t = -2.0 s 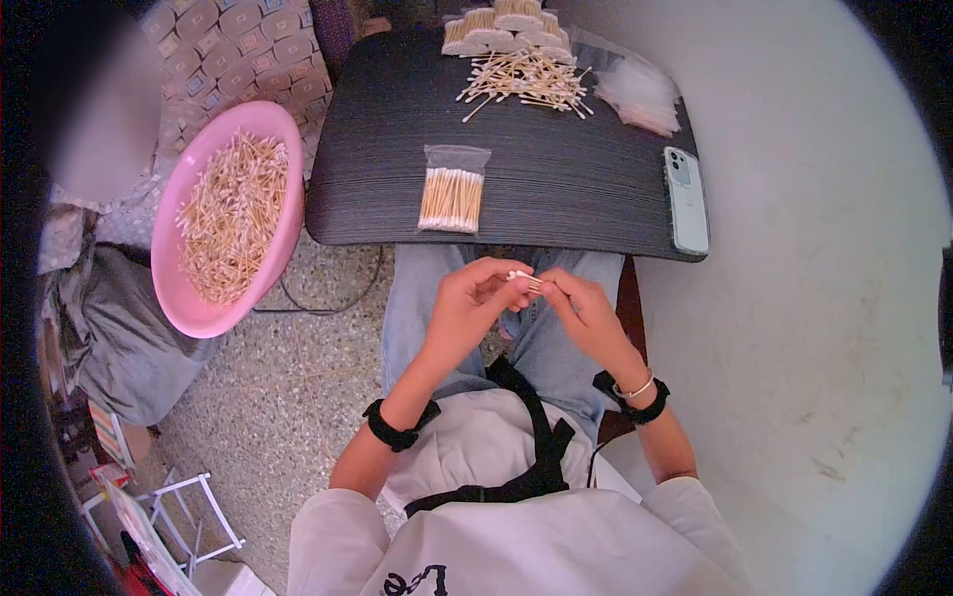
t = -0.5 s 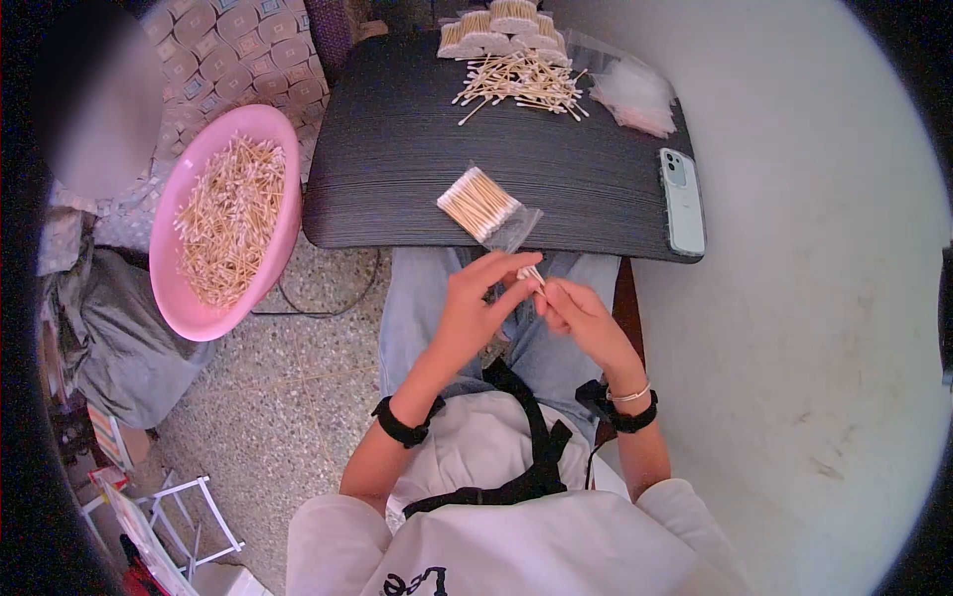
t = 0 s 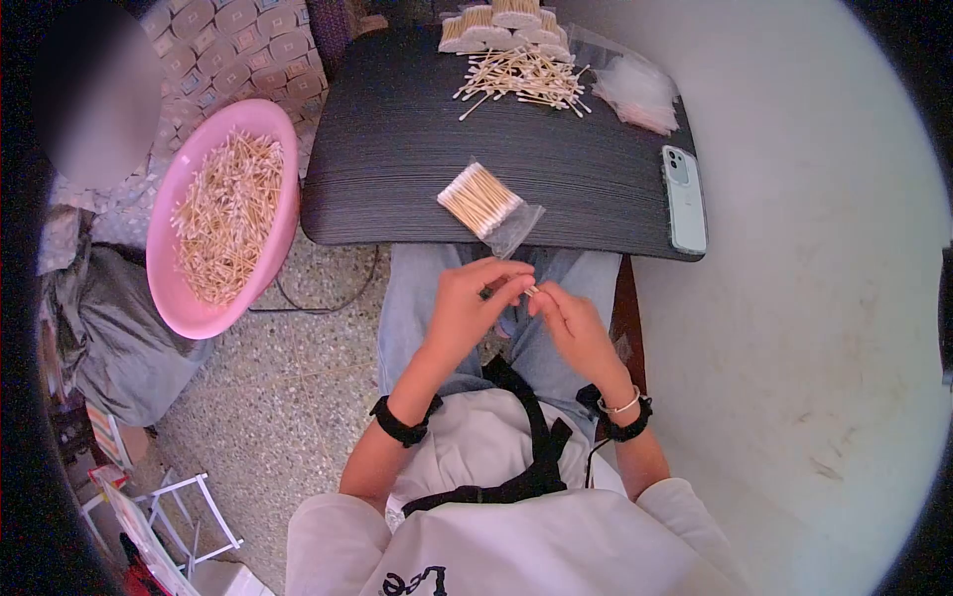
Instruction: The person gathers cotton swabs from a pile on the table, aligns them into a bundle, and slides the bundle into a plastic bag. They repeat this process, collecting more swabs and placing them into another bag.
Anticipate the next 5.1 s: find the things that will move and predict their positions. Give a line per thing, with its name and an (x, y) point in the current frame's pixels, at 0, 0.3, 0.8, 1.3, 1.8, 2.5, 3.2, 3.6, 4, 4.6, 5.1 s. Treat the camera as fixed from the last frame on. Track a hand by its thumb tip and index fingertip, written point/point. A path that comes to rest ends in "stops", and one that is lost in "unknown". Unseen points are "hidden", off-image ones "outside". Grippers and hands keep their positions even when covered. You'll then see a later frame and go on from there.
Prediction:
small bundle of cotton swabs: (532, 291) (530, 255) (515, 245) (512, 244) hidden hidden hidden hidden hidden hidden hidden
left hand: (527, 284)/(523, 270) (508, 258)/(499, 240) (503, 248)/(496, 242) (509, 251)/(505, 239) (502, 254)/(504, 236) (499, 249)/(496, 242) (496, 247)/(493, 235) (495, 244)/(491, 232) stops
right hand: (537, 294)/(532, 303) (540, 265)/(539, 281) (524, 257)/(525, 272) (516, 249)/(512, 261) (509, 231)/(511, 246) (513, 243)/(517, 259) (514, 238)/(523, 240) (507, 236)/(514, 230) (503, 235)/(527, 225) (502, 235)/(529, 230) (507, 231)/(526, 213)

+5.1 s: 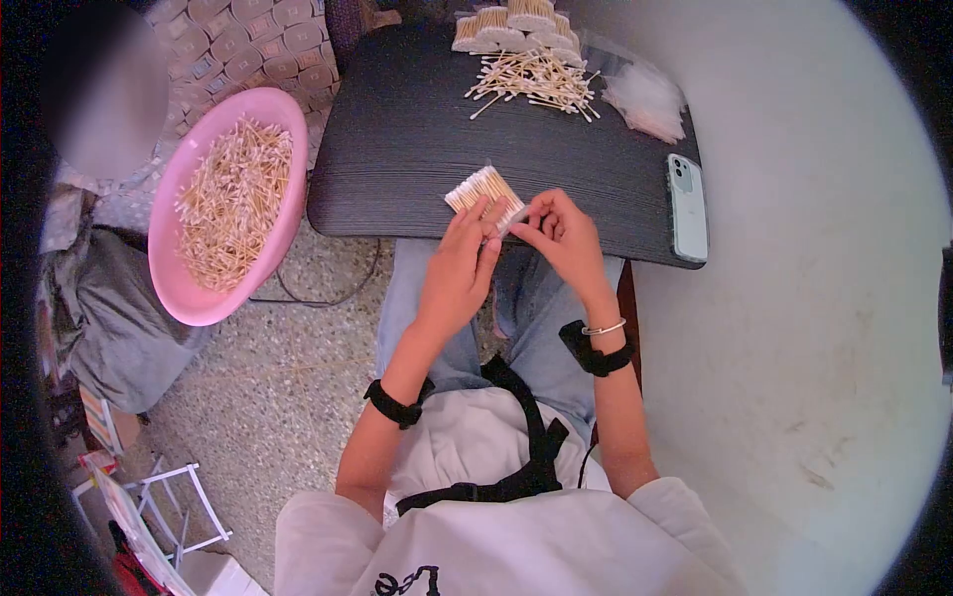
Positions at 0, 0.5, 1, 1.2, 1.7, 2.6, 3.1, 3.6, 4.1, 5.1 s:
clear plastic bag of cotton swabs: (488, 201) (498, 206) (522, 207) (523, 203) (517, 191) (412, 167) (417, 167) (416, 168) (416, 164) (409, 162)
handful of loose cotton swabs: hidden hidden hidden hidden hidden hidden (564, 77) (582, 63) (605, 61) (560, 169)
left hand: (496, 238)/(494, 231) (498, 235)/(496, 195) (528, 213)/(521, 193) (517, 199)/(520, 184) (511, 180)/(515, 177) (400, 134)/(394, 149) (399, 134)/(395, 148) (401, 133)/(396, 144) (396, 132)/(390, 127) (556, 208)/(542, 141)
right hand: (513, 230)/(533, 214) (536, 213)/(532, 202) (532, 207)/(526, 185) (537, 205)/(523, 193) (523, 182)/(525, 184) (545, 136)/(556, 81) (557, 96)/(553, 67) (576, 65)/(569, 55) (617, 60)/(614, 49) (551, 196)/(551, 145)

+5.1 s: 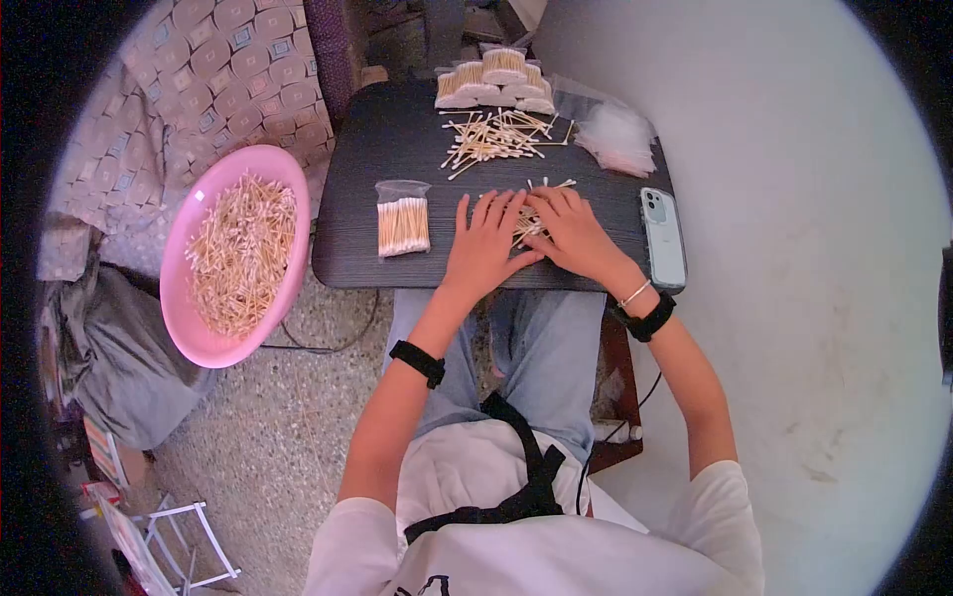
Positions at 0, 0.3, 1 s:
right hand: (531, 242)/(528, 195) (533, 238)/(538, 191) (525, 217)/(539, 200)

